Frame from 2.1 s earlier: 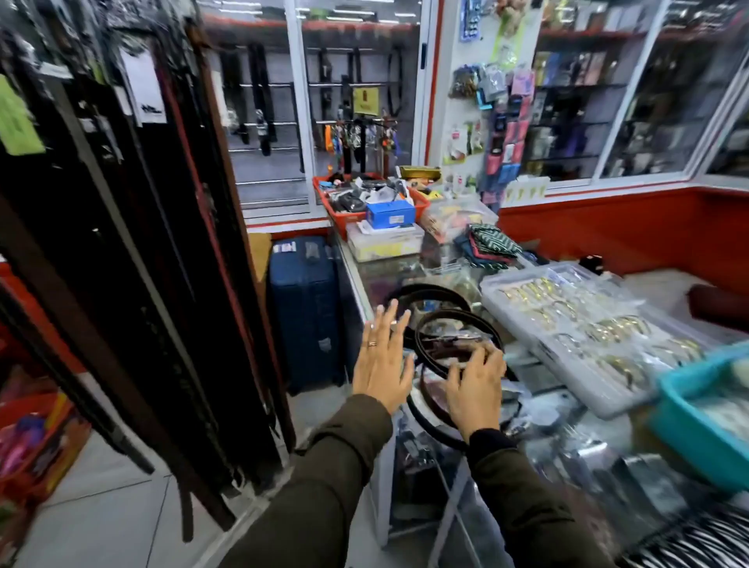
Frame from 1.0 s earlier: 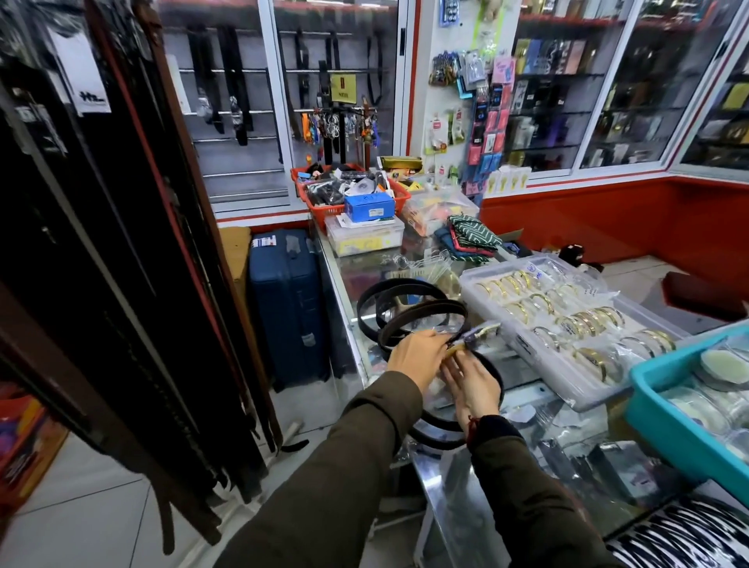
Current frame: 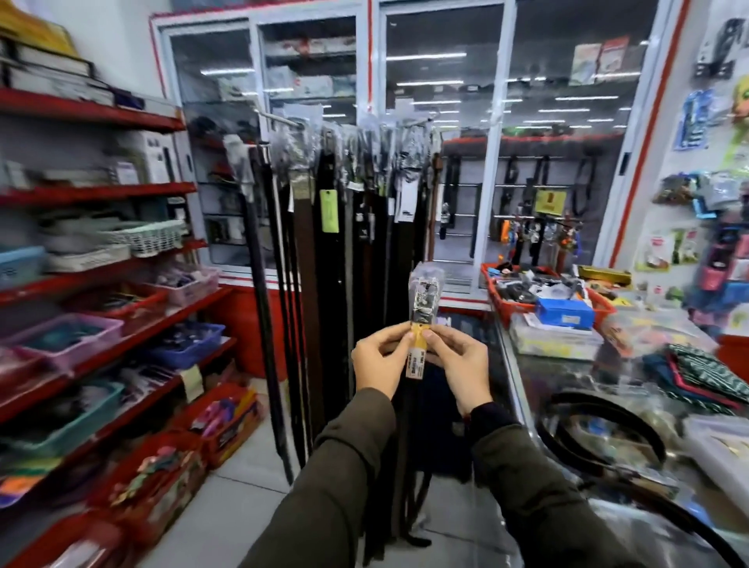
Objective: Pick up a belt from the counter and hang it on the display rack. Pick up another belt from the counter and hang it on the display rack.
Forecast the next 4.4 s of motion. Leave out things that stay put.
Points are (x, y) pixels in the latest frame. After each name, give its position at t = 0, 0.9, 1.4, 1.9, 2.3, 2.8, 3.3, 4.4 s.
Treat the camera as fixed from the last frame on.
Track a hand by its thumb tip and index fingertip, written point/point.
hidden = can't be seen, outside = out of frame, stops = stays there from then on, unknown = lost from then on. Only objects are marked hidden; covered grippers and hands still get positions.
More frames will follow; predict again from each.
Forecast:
dark brown belt with yellow tag: (408, 396) (270, 268) (280, 271) (279, 269) (284, 279) stops
dark belt with yellow tag: (661, 518) (661, 518) (661, 518) (661, 518) (661, 518) (661, 518) (661, 518) (601, 504)
left hand: (410, 338)/(411, 327) (254, 157)/(251, 155) (257, 161)/(255, 160) (263, 172)/(261, 169) (287, 225)/(281, 196) (425, 379)/(425, 346) (600, 524)/(601, 483) (603, 470)/(600, 452)
right hand: (426, 335)/(425, 328) (271, 153)/(273, 150) (274, 157)/(276, 155) (279, 169)/(283, 168) (327, 222)/(327, 199) (452, 374)/(472, 342) (644, 567)/outside (615, 479)/(628, 471)

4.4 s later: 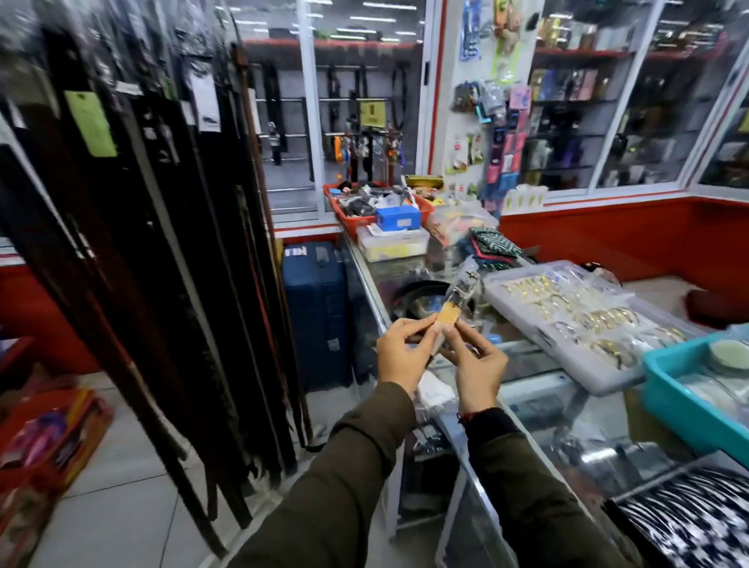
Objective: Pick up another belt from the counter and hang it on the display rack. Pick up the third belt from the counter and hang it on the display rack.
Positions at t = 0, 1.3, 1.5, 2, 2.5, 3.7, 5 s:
dark belt with yellow tag: (435, 351) outside outside (24, 231) (61, 210) stops
black belt with wrapped buckle: (421, 301) (421, 301) (421, 301) (421, 301) (421, 301) (421, 301) (330, 308)
left hand: (436, 328)/(433, 316) outside outside outside (104, 195)/(80, 150) (437, 337)/(441, 314) (323, 251)/(316, 243)
right hand: (444, 332)/(451, 323) outside outside outside (156, 182)/(157, 146) (461, 344)/(460, 339) (339, 245)/(338, 233)

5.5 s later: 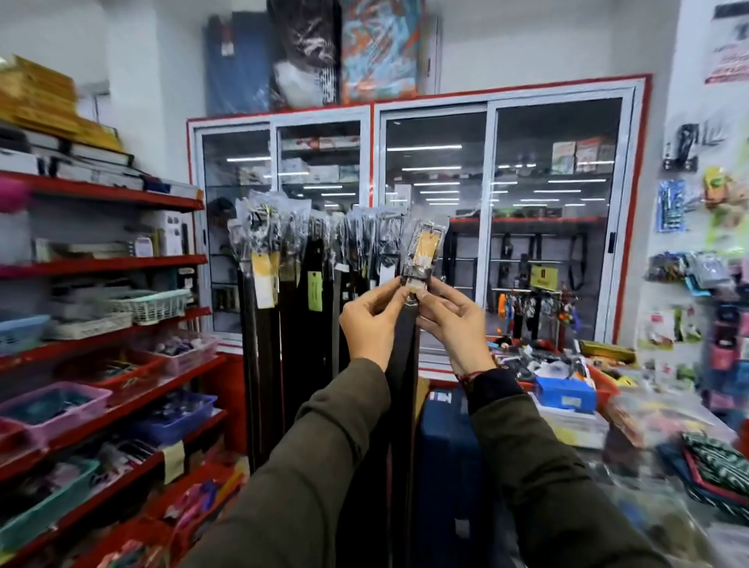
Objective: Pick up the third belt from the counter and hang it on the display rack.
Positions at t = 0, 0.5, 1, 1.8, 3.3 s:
black belt with wrapped buckle: (403, 369) (411, 358) (415, 353) (397, 329) (397, 329)
left hand: (405, 294)/(398, 284) (409, 267)/(400, 263) (410, 260)/(403, 258) (392, 265)/(388, 217) (272, 268)/(262, 226)
right hand: (423, 296)/(427, 280) (422, 263)/(421, 261) (422, 258)/(419, 258) (405, 267)/(412, 228) (281, 274)/(287, 238)

